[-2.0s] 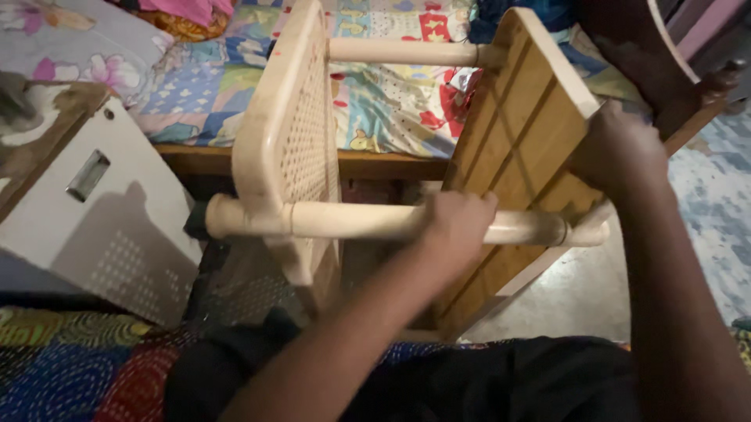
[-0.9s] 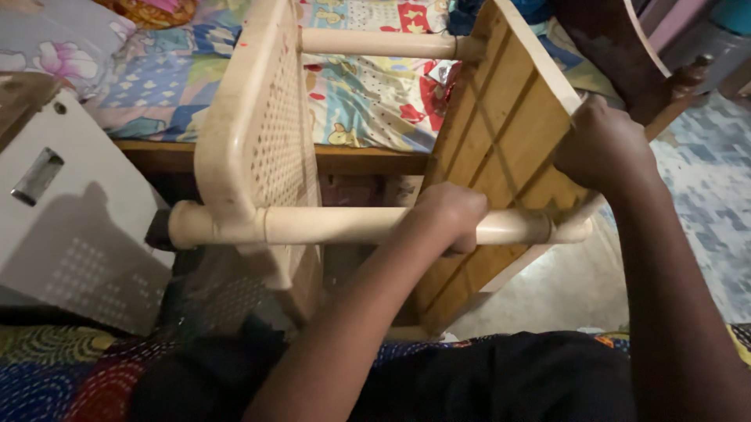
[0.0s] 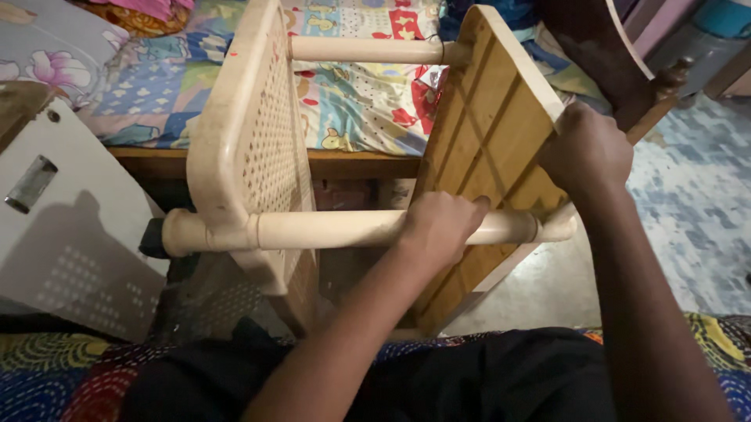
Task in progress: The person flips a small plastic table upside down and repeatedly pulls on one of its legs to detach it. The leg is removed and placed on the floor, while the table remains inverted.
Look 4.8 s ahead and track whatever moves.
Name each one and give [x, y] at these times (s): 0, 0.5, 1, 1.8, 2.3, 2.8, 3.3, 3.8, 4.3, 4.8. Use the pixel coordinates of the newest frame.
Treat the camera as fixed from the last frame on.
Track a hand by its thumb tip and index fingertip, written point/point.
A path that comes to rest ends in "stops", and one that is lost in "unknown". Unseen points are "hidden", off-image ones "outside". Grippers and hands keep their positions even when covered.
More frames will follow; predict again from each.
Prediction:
left hand: [455, 234]/[470, 212] [440, 251]/[451, 233] [481, 228]/[486, 210] [469, 249]/[477, 230] [510, 230]/[512, 210] [510, 221]/[510, 215] [501, 235]/[511, 216] [498, 249]/[509, 228] [442, 221]/[446, 218] [444, 230]/[449, 222]

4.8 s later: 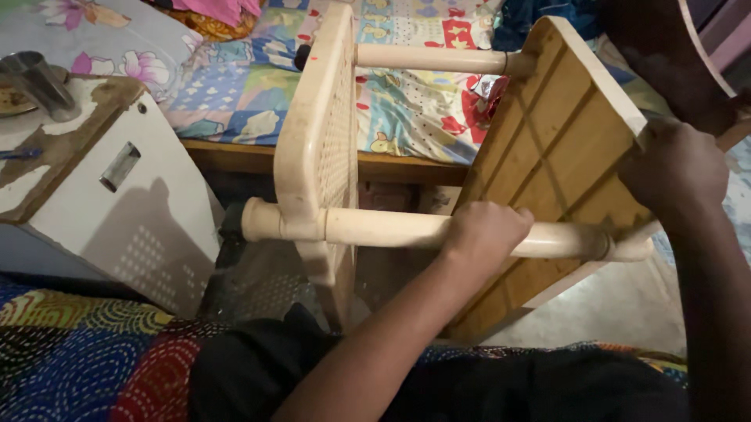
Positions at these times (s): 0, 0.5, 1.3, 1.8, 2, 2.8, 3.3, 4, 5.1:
left hand: [502, 235]/[507, 227] [495, 276]/[484, 254] [508, 225]/[516, 215] [480, 259]/[496, 238] [479, 269]/[490, 246] [494, 228]/[502, 221] [481, 252]/[489, 236] [539, 241]/[549, 221] [508, 251]/[527, 232]

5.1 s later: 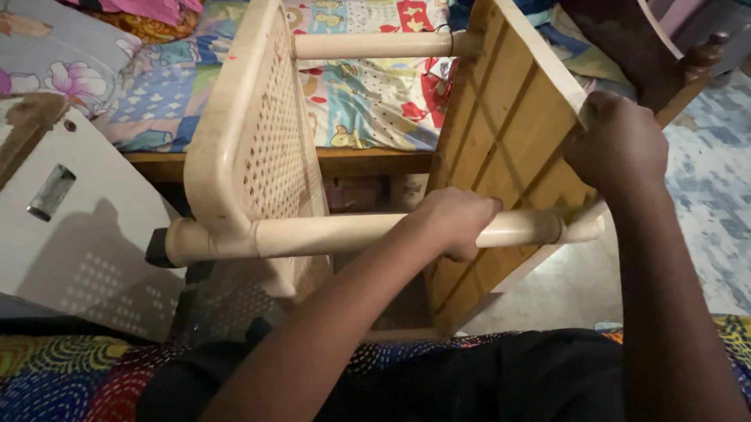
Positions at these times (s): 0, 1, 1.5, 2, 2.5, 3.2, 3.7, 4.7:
left hand: [465, 244]/[483, 222] [443, 248]/[464, 218] [446, 248]/[462, 223] [437, 253]/[451, 205] [420, 220]/[429, 214] [409, 250]/[430, 221] [407, 247]/[426, 210] [418, 245]/[441, 216]

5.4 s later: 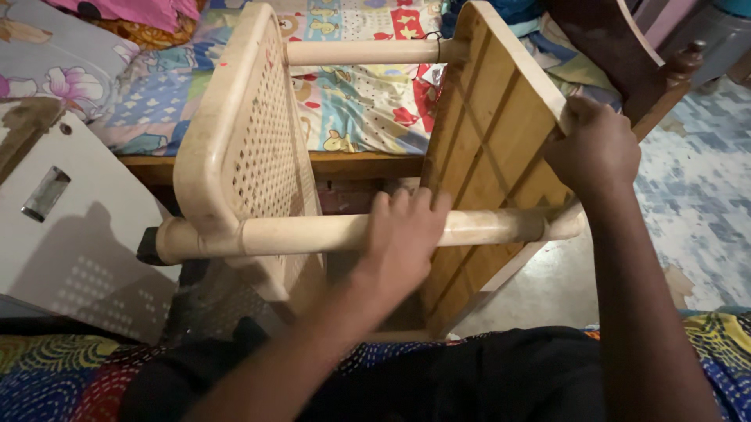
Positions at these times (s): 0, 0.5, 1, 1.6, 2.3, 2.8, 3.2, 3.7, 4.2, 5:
left hand: [416, 240]/[434, 204] [428, 221]/[438, 207] [404, 256]/[423, 231] [423, 216]/[440, 198] [415, 236]/[432, 214] [413, 240]/[433, 203] [425, 207]/[429, 205] [424, 208]/[430, 203] [418, 215]/[433, 200] [418, 236]/[431, 212]
right hand: [560, 136]/[565, 111] [560, 133]/[563, 117] [560, 133]/[564, 111] [561, 129]/[567, 115] [560, 127]/[568, 113] [564, 128]/[567, 106] [562, 127]/[572, 106] [573, 117]/[577, 102] [573, 128]/[575, 108] [580, 121]/[584, 117]

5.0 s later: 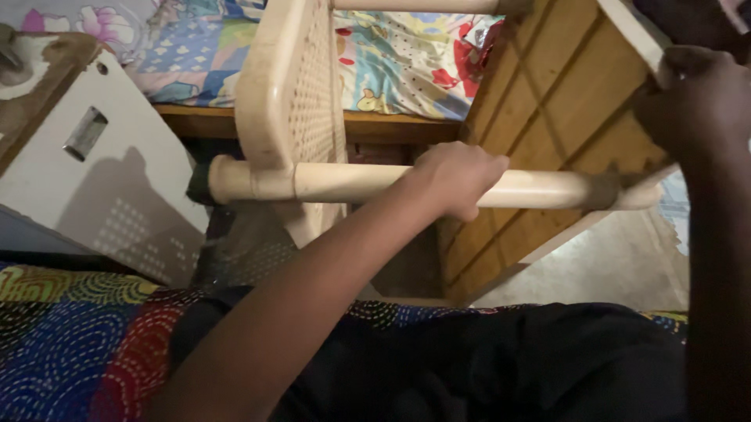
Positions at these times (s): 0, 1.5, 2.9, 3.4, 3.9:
left hand: [469, 203]/[485, 178] [448, 197]/[469, 173] [473, 176]/[479, 166] [469, 171]/[473, 167] [462, 195]/[475, 173]
right hand: [660, 88]/[666, 83] [657, 92]/[664, 86] [632, 100]/[639, 82] unknown

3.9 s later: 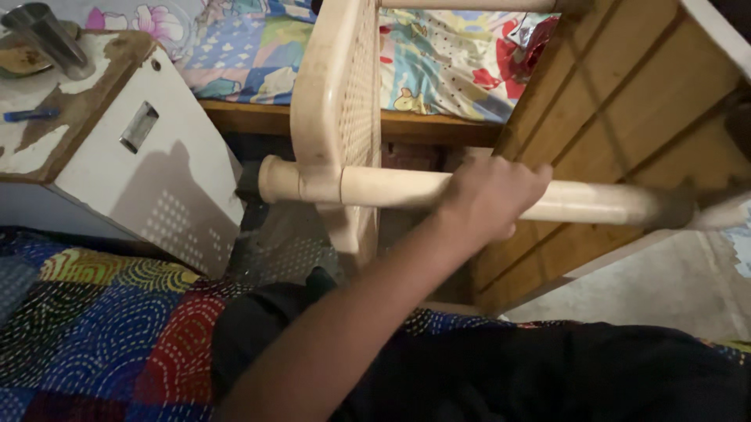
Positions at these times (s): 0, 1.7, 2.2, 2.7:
left hand: [510, 202]/[526, 180] [512, 217]/[543, 182] [503, 226]/[534, 194] [538, 184]/[555, 168]

